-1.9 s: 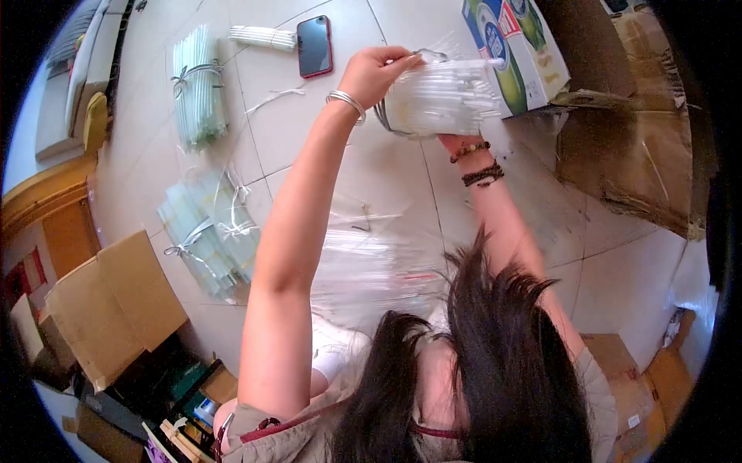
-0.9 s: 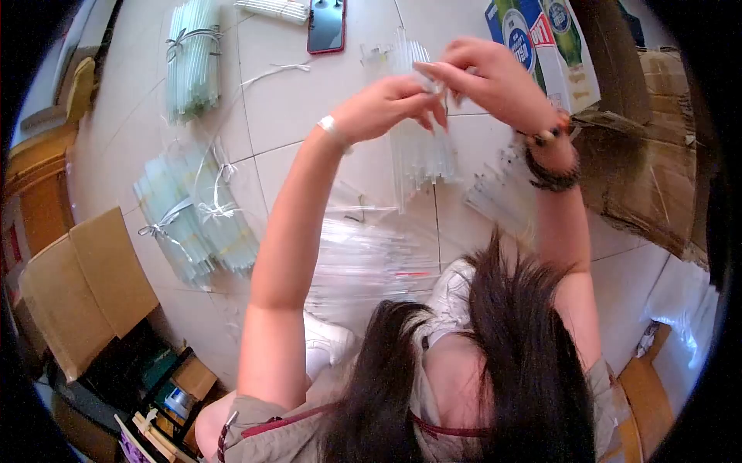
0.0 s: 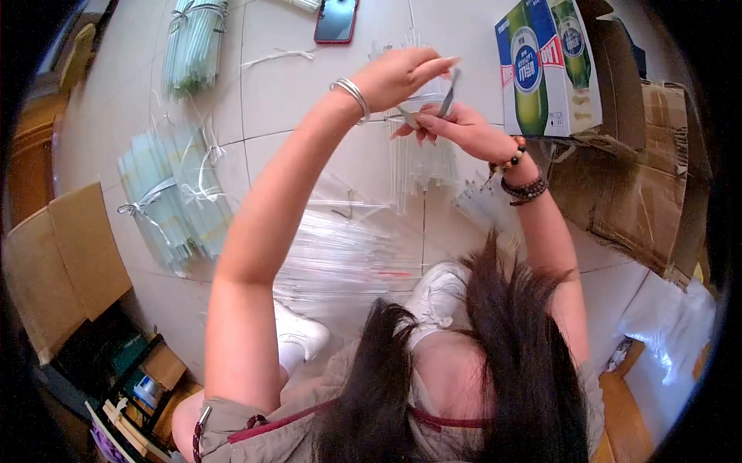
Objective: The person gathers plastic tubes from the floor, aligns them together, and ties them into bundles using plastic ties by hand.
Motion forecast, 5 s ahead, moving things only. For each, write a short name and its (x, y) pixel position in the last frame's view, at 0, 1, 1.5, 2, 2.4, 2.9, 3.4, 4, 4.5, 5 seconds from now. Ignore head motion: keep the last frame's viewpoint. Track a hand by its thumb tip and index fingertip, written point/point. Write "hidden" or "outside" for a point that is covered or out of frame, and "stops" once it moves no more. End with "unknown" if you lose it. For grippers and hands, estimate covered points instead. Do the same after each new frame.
gray tie strip: (435, 110) (432, 112) (421, 133) hidden hidden hidden hidden (426, 132) (423, 135) (422, 137)
left hand: (445, 69)/(446, 75) (406, 78)/(402, 109) (387, 107)/(398, 129) (424, 115)/(428, 143) (388, 97)/(394, 119) (467, 110)/(446, 114) (423, 140)/(419, 124) (420, 132)/(419, 118) (419, 127)/(413, 123) (393, 138)/(387, 140)
right hand: (419, 126)/(411, 136) (456, 70)/(463, 104) (468, 106)/(465, 128) (436, 133)/(417, 126) (428, 122)/(420, 118) (415, 140)/(410, 135) (433, 145)/(424, 135) (433, 124)/(434, 113) (432, 126)/(435, 120) (455, 134)/(459, 131)

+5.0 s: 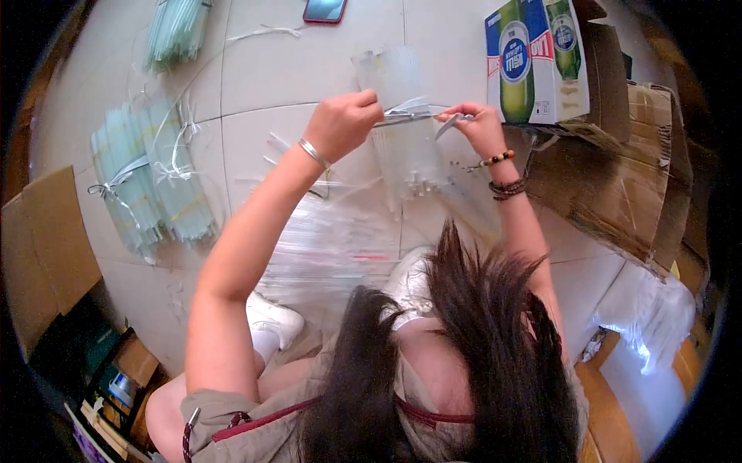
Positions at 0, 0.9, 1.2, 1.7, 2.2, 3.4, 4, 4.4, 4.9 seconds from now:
large bundle of clear tubes: (406, 127) (538, 69) (668, 169) (529, 47) (427, 132) (630, 96) hidden hidden hidden
gray tie strip: (408, 116) (543, 67) (677, 118) (499, 102) (376, 125) (617, 43) hidden hidden hidden
left hand: (380, 115)/(374, 116) (557, 210)/(520, 119) (682, 253)/(627, 132) (505, 153)/(462, 33) (404, 161)/(391, 74) (619, 51)/(623, 74) (611, 201)/(624, 141) (407, 54)/(389, 18) (389, 52)/(363, 22)
right hand: (442, 116)/(445, 114) (581, 179)/(580, 86) (662, 247)/(686, 179) (493, 161)/(555, 80) (411, 145)/(419, 97) (638, 59)/(616, 57) (539, 49)/(548, 36) unknown

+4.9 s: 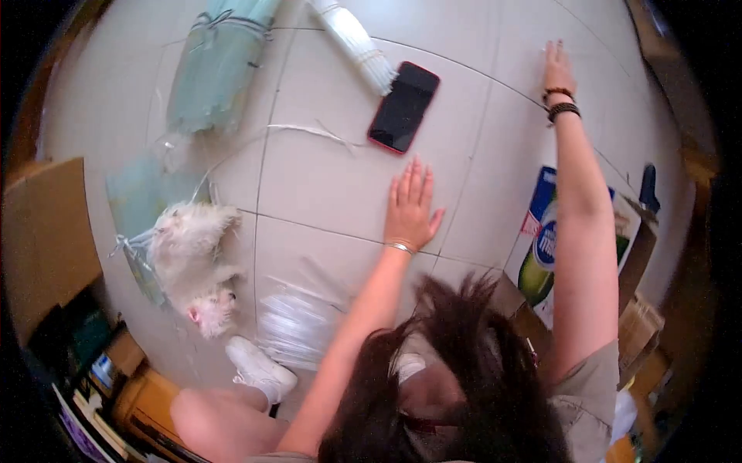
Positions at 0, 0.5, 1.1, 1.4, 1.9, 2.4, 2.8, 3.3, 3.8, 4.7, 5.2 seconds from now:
single clear tube: hidden hidden hidden (217, 285) (212, 317) (417, 253) (628, 325) hidden hidden hidden hidden
long white plastic string: (272, 126) (272, 126) (272, 126) (272, 126) (272, 126) (272, 126) (272, 126) (272, 126) (272, 126) (240, 155) (229, 271)
left hand: (442, 209)/(429, 171) (443, 214)/(429, 174) (407, 275)/(420, 243) (283, 385)/(289, 379) (274, 378)/(279, 371) (238, 320)/(233, 295) (234, 305)/(238, 283) (233, 303)/(233, 277) (237, 310)/(238, 286) (270, 363)/(282, 365) (227, 316)/(219, 307)
right hand: (552, 62)/(550, 43) (544, 73)/(547, 69) (281, 383)/(257, 347) (251, 313)/(252, 303) (254, 337)/(258, 331) (403, 348)/(405, 337) (598, 397)/(600, 387) (514, 335)/(534, 329) (337, 341)/(350, 310) (235, 194)/(224, 168) (203, 330)/(223, 337)

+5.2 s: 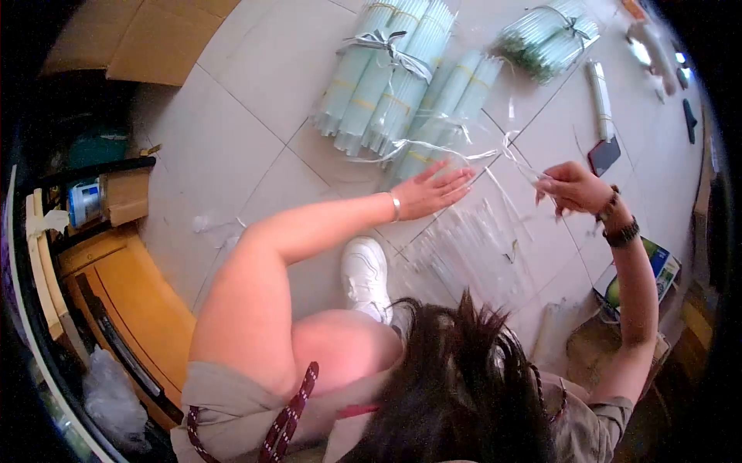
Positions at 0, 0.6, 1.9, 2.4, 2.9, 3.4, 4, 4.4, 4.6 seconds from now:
long white plastic string: (516, 160) (603, 219) (526, 161) (457, 133) (518, 169) (669, 218) (672, 281) (659, 241) (629, 224)
left hand: (442, 201)/(465, 184) (457, 194)/(459, 194) (283, 59)/(275, 51) (346, 171)/(341, 180) (552, 152)/(530, 151) unknown
right hand: (541, 182)/(544, 201) (688, 328)/(674, 318) (629, 161)/(645, 123) (561, 183)/(555, 159) (618, 174)/(602, 194) unknown

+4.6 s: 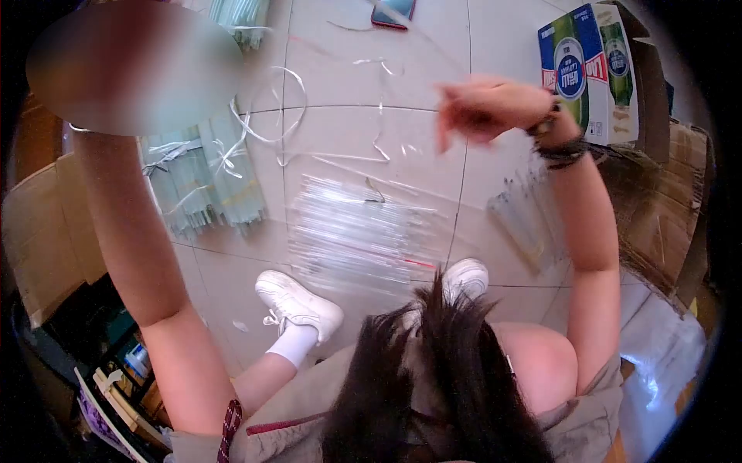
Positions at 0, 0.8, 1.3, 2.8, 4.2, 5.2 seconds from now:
long white plastic string: (348, 52) (363, 75) (355, 104) (329, 109) stops
bunch of clear tubes with a red one: (365, 220) (365, 220) (365, 220) (343, 236) (385, 179) (322, 253)
left hand: outside (199, 118)/(207, 100) (268, 111)/(271, 113) (338, 263)/(335, 279) (385, 225)/(317, 148) (354, 255)/(323, 212)
right hand: (447, 88)/(440, 139) (493, 58)/(473, 71) (494, 114)/(505, 113) (352, 217)/(348, 199) (336, 227)/(319, 165) (314, 252)/(294, 230)

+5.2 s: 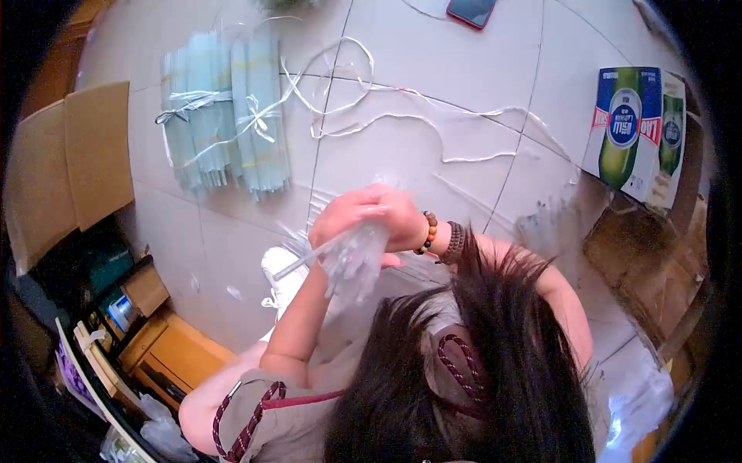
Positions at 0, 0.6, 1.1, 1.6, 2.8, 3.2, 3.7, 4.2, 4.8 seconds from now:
bunch of clear tubes with a red one: (362, 245) (375, 222) (484, 129) (421, 119) stops
dark-stained clear tube: hidden hidden hidden hidden hidden hidden (365, 238) (377, 234) (434, 238)
left hand: (405, 258)/(381, 206) (407, 216)/(386, 181) (482, 123)/(463, 94) (393, 127)/(387, 113) (394, 126)/(392, 115) (357, 158)/(355, 147) (342, 238)/(342, 228) (361, 239)/(359, 222) (381, 246)/(390, 221)
right hand: (357, 245)/(341, 217) (374, 220)/(359, 194) (453, 157)/(449, 137) (406, 117)/(409, 123) (465, 116)/(466, 115) (434, 148)/(441, 143) (388, 255)/(389, 235) (396, 244)/(401, 237) (491, 270)/(478, 265)

